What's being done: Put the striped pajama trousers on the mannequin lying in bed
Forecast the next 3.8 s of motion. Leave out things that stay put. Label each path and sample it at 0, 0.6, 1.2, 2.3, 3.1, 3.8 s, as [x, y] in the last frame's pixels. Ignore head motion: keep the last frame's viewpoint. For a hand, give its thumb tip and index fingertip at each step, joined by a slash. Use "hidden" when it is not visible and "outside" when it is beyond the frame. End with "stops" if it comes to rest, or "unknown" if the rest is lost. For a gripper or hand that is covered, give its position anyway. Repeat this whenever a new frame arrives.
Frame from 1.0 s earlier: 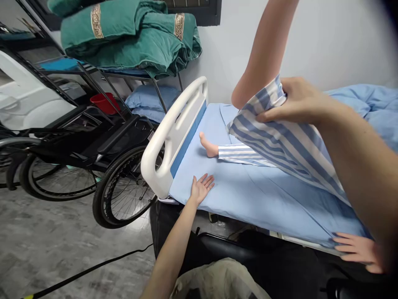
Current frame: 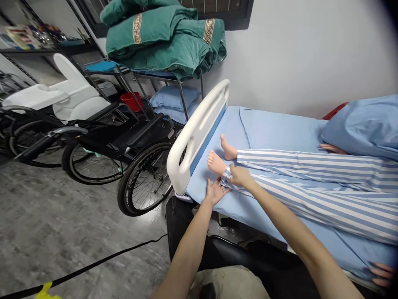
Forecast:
mannequin in striped pajama trousers: [323, 199] [347, 167] [321, 187] [323, 167] [348, 196] [339, 199]
right hand: [227, 178]/[231, 169] [294, 109]/[289, 108] [233, 165]/[237, 154] [266, 136]/[267, 125] [233, 172]/[233, 162] [227, 182]/[227, 174]

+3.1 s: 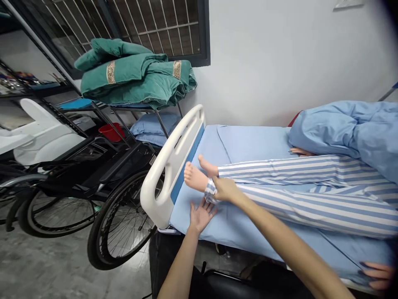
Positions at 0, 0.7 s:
right hand: [215, 193]/[214, 182] [213, 204]/[212, 194]

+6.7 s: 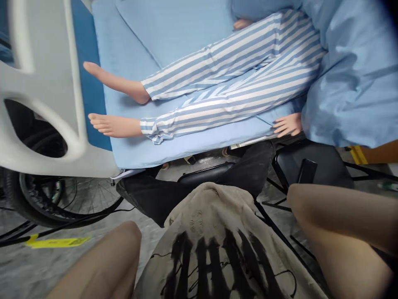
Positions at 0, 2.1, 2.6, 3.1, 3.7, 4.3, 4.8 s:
mannequin in striped pajama trousers: [249, 87] [249, 88] [248, 75] [247, 79] [252, 81] [245, 89] [247, 86]

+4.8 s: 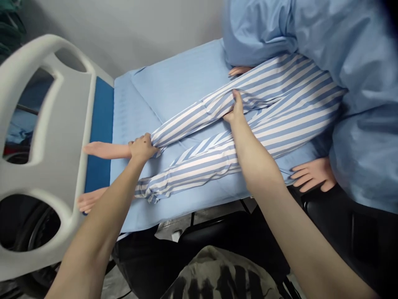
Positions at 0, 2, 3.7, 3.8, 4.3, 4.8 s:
mannequin in striped pajama trousers: [255, 120] [253, 119] [256, 117] [257, 116] [250, 119] [248, 127]
left hand: [157, 149]/[152, 141] [157, 150]/[154, 140] [151, 146]/[147, 136] [156, 148]/[151, 138] [156, 156]/[156, 146] [156, 190]/[159, 176]

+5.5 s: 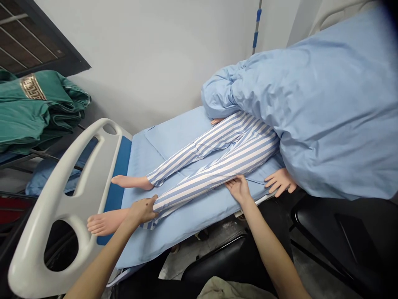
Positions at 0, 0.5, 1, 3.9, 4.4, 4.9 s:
mannequin in striped pajama trousers: [227, 158] [229, 155] [228, 152] [224, 159] [223, 160] [221, 152]
left hand: [156, 211]/[158, 200] [158, 210]/[159, 198] [173, 203]/[174, 193] unknown
right hand: [235, 176]/[234, 175] [252, 169]/[247, 169] [253, 162]/[246, 158] [235, 171]/[228, 167] [237, 170]/[231, 166] [258, 152]/[241, 152]

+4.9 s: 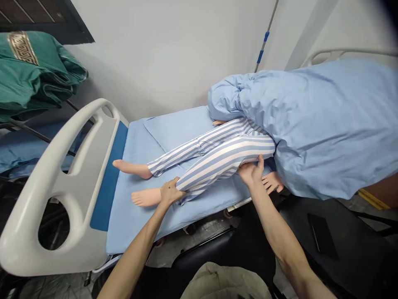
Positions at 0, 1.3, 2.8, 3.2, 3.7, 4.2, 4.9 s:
mannequin in striped pajama trousers: [227, 149] [228, 151] [225, 157] [228, 157] [228, 157] [229, 155] [231, 144]
left hand: [184, 190]/[182, 182] [188, 185]/[186, 178] [160, 196]/[160, 191] [161, 195]/[161, 190] [161, 195]/[161, 191] [164, 195]/[163, 189] [192, 181]/[189, 175]
right hand: [259, 154]/[245, 152] [263, 150]/[245, 150] [238, 167]/[230, 165] [236, 168]/[229, 164] [235, 168]/[229, 165] [246, 166]/[233, 164] [271, 150]/[254, 149]

